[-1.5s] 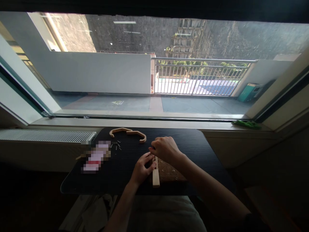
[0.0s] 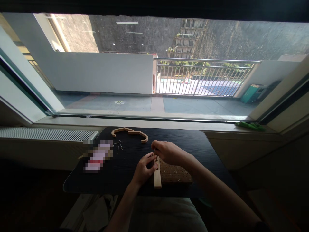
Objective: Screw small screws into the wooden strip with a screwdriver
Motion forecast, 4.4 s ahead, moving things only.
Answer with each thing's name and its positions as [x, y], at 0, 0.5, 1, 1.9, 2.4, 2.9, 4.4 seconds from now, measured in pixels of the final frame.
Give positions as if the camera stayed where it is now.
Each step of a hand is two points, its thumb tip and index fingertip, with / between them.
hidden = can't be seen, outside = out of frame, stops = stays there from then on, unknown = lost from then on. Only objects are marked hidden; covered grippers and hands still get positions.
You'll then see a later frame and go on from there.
right hand: [155, 151]/[152, 151] [153, 152]/[156, 152] [154, 146]/[160, 148] [152, 154]/[153, 155] [150, 152]/[156, 153] [150, 151]/[158, 154] [151, 150]/[160, 154]

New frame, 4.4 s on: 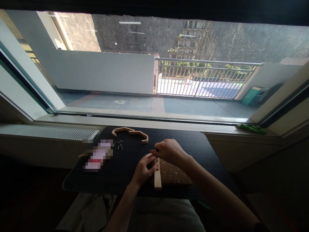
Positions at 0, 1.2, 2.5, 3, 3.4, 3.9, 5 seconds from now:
right hand: [151, 150]/[160, 154] [154, 154]/[152, 155] [154, 150]/[154, 151] [150, 155]/[154, 154] [150, 153]/[157, 155] [151, 150]/[160, 154] [156, 152]/[157, 153]

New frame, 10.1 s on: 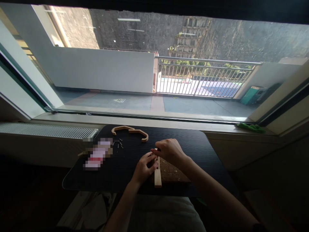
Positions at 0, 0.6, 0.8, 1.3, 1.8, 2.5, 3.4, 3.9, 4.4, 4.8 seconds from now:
right hand: [151, 150]/[160, 152] [152, 150]/[154, 150] [155, 150]/[153, 150] [158, 152]/[153, 152] [156, 151]/[153, 151] [155, 152]/[157, 149] [151, 147]/[159, 150] [158, 148]/[157, 148] [156, 149]/[156, 149] [155, 150]/[154, 149]

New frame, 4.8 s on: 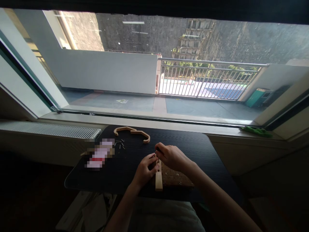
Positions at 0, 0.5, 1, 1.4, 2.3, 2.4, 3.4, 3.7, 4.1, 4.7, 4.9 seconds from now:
right hand: [157, 152]/[156, 151] [156, 155]/[155, 154] [152, 157]/[152, 156] [159, 151]/[152, 149] [160, 152]/[155, 151] [160, 152]/[156, 150] [156, 155]/[159, 153] [156, 154]/[162, 153] [157, 153]/[163, 155] [156, 150]/[164, 158] [157, 149]/[166, 157]

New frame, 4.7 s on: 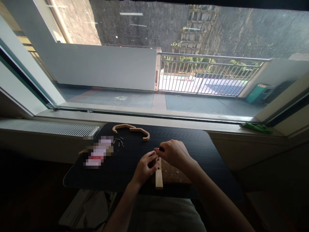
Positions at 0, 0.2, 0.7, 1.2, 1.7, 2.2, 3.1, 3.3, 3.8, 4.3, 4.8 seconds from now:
right hand: [156, 148]/[164, 156] [157, 147]/[166, 155] [157, 150]/[154, 149] [158, 151]/[153, 146] [158, 150]/[154, 146] [159, 150]/[154, 147] [156, 152]/[163, 152] [156, 153]/[164, 152] [150, 150]/[163, 153] [155, 154]/[158, 148] [158, 152]/[159, 153]

